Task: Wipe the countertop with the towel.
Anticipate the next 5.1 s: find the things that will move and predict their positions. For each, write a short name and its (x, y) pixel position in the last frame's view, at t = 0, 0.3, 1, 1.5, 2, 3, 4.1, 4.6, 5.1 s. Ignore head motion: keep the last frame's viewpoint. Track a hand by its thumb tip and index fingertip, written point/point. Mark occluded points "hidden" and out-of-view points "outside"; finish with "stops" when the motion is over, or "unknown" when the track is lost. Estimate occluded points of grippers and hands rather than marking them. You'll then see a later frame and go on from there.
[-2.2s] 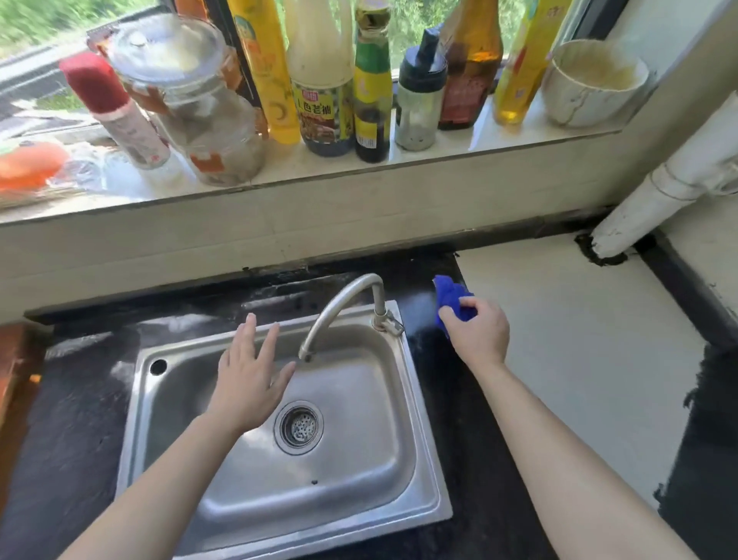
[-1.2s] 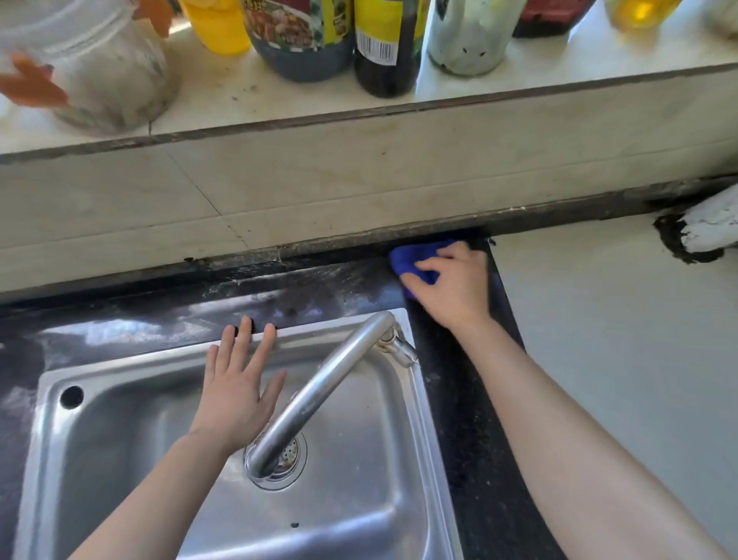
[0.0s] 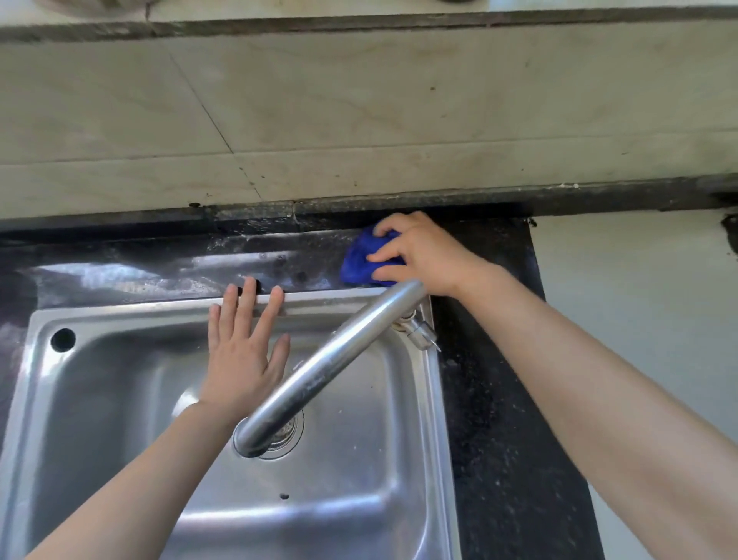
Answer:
blue towel: (371, 257) (399, 250) (480, 255) (473, 397) (283, 320) (363, 242) (311, 250) (271, 251) (244, 256)
left hand: (280, 335)/(274, 290) (278, 328)/(273, 284) (290, 338)/(269, 293) (306, 352)/(286, 290) (157, 366)/(146, 296) (166, 343)/(150, 276) stops
right hand: (378, 275)/(374, 262) (410, 274)/(397, 256) (475, 277)/(475, 256) (461, 417)/(470, 407) (270, 339)/(292, 324) (340, 246)/(367, 232) (293, 256)/(319, 240) (263, 267)/(281, 251) (226, 282)/(246, 260)

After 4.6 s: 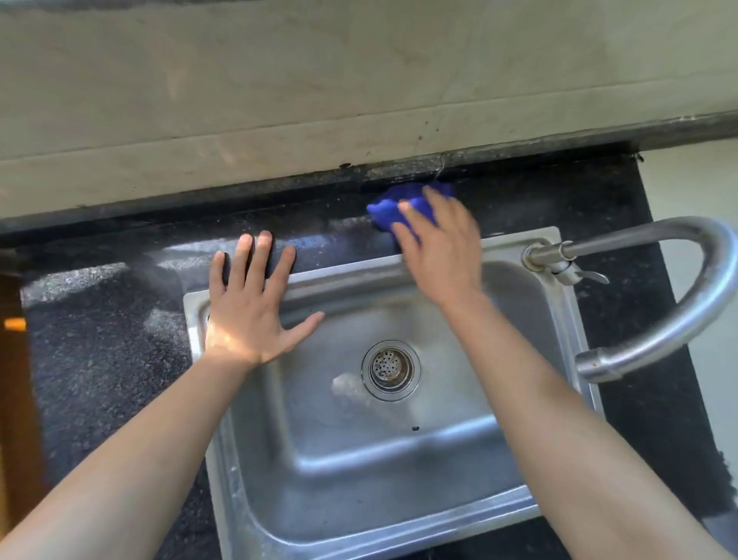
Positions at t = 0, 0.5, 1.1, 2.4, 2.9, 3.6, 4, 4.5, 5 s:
blue towel: (407, 207) (380, 214) (295, 230) (202, 237) (320, 226) (37, 277) (98, 250) (186, 242) (118, 319)
left hand: (317, 310)/(283, 247) (319, 311)/(286, 247) (220, 376)/(162, 328) (217, 369)/(159, 325) (223, 378)/(171, 328) (21, 424)/outside (19, 421)/outside (4, 416)/outside (0, 417)/outside
right hand: (404, 223)/(412, 206) (369, 243)/(375, 218) (277, 258)/(287, 218) (195, 262)/(207, 234) (304, 256)/(317, 218) (53, 310)/(56, 273) (77, 283)/(104, 252) (169, 276)/(188, 237) (116, 354)/(121, 314)

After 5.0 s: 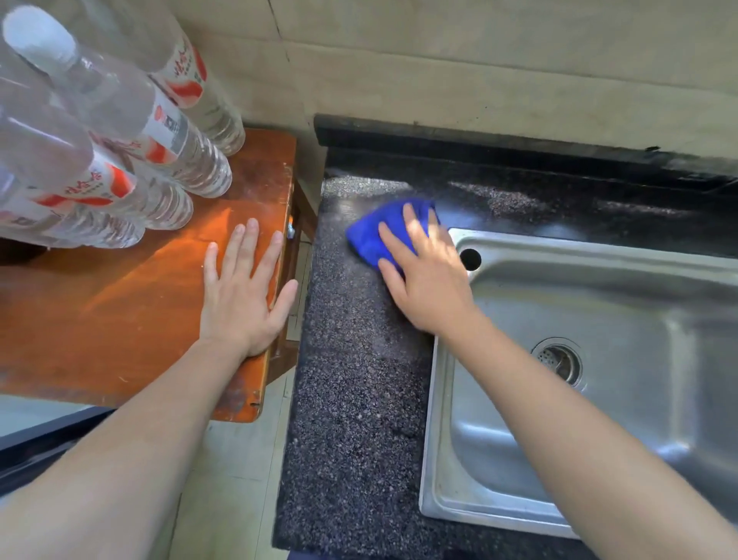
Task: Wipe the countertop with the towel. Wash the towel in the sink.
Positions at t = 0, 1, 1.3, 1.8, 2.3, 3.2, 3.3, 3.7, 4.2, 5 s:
blue towel: (391, 231) (439, 190) (554, 190) (324, 169) (305, 433) outside outside outside outside outside
left hand: (288, 279)/(272, 233) (284, 281)/(268, 235) (289, 282)/(271, 234) (285, 278)/(269, 232) (293, 285)/(271, 235) outside outside outside/(689, 559) outside outside
right hand: (384, 259)/(388, 228) (441, 210)/(445, 189) (520, 202)/(545, 185) (310, 204)/(315, 181) (300, 478)/(294, 438) outside outside outside outside outside

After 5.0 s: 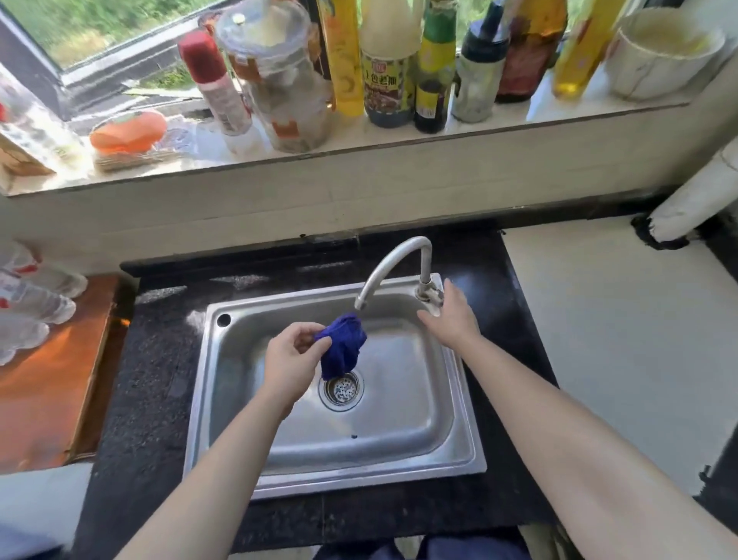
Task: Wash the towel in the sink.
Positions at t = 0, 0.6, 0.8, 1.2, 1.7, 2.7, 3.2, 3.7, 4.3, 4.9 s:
blue towel: (341, 345) (337, 335) (339, 333) (353, 341) (356, 341) (361, 346) (365, 326) (363, 353) (362, 337) (363, 346)
left hand: (325, 342)/(326, 333) (327, 331)/(327, 322) (331, 327)/(331, 318) (340, 335)/(343, 322) (340, 333)/(334, 311) (330, 320)/(334, 321) (330, 331)/(331, 327) (333, 343)/(331, 336) (325, 330)/(321, 327) (343, 337)/(347, 327)
right hand: (418, 313)/(441, 283) (419, 325)/(430, 293) (418, 329)/(432, 292) (372, 339)/(361, 314) (373, 318)/(363, 317) (372, 348)/(371, 328) (380, 327)/(389, 304) (379, 351)/(381, 315) (372, 345)/(363, 322) (366, 340)/(377, 313)

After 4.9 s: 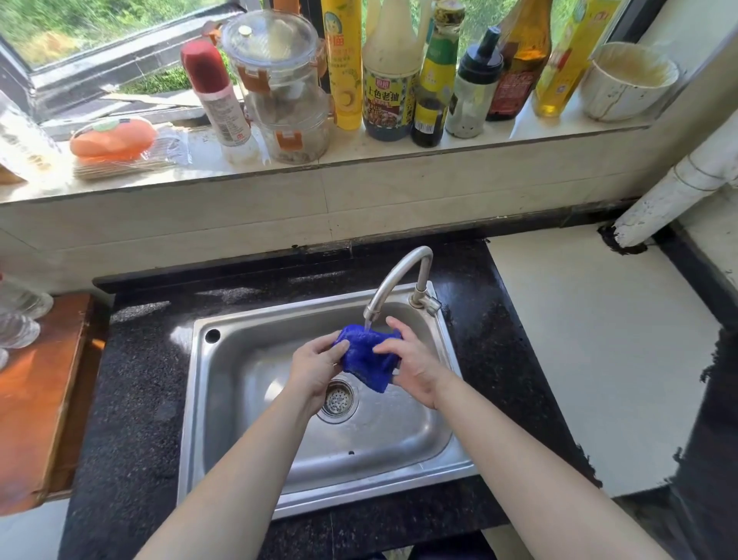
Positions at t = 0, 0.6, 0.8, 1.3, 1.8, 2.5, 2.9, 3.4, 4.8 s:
blue towel: (369, 356) (359, 350) (358, 346) (361, 346) (363, 340) (365, 351) (378, 349) (370, 355) (365, 343)
left hand: (348, 348)/(351, 337) (339, 357)/(333, 347) (344, 350)/(334, 338) (341, 335)/(345, 331) (330, 349)/(333, 335) (351, 338)/(358, 344) (330, 341)/(333, 332) (364, 350)/(365, 340) (343, 331)/(352, 327)
right hand: (374, 350)/(381, 322) (347, 371)/(352, 323) (348, 363)/(359, 332) (353, 370)/(357, 322) (366, 355)/(364, 336) (365, 369)/(366, 320) (374, 360)/(378, 315) (363, 384)/(379, 317) (359, 352)/(344, 339)

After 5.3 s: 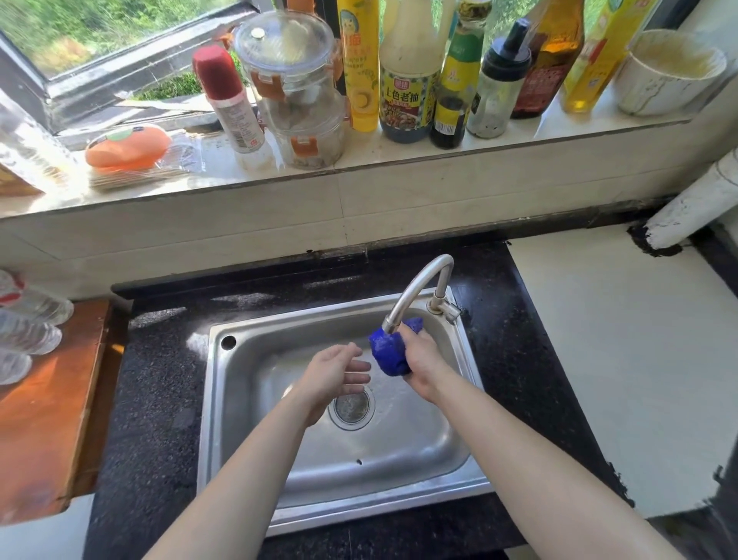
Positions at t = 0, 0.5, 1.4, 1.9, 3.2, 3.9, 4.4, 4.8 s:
blue towel: (392, 349) (371, 361) (376, 356) (385, 355) (377, 351) (372, 359) (369, 358) (382, 362)
left hand: (353, 346)/(362, 356) (357, 372)/(359, 359) (359, 360)/(360, 346) (365, 366)/(361, 358) (366, 345)/(369, 335) (371, 346)/(367, 344) (361, 365)/(363, 340) (378, 373)/(371, 346)
right hand: (393, 327)/(388, 330) (389, 379)/(381, 328) (383, 388)/(377, 339) (384, 335)/(376, 338) (371, 378)/(381, 341) (383, 376)/(388, 357) (391, 366)/(379, 331) (380, 343)/(382, 341)

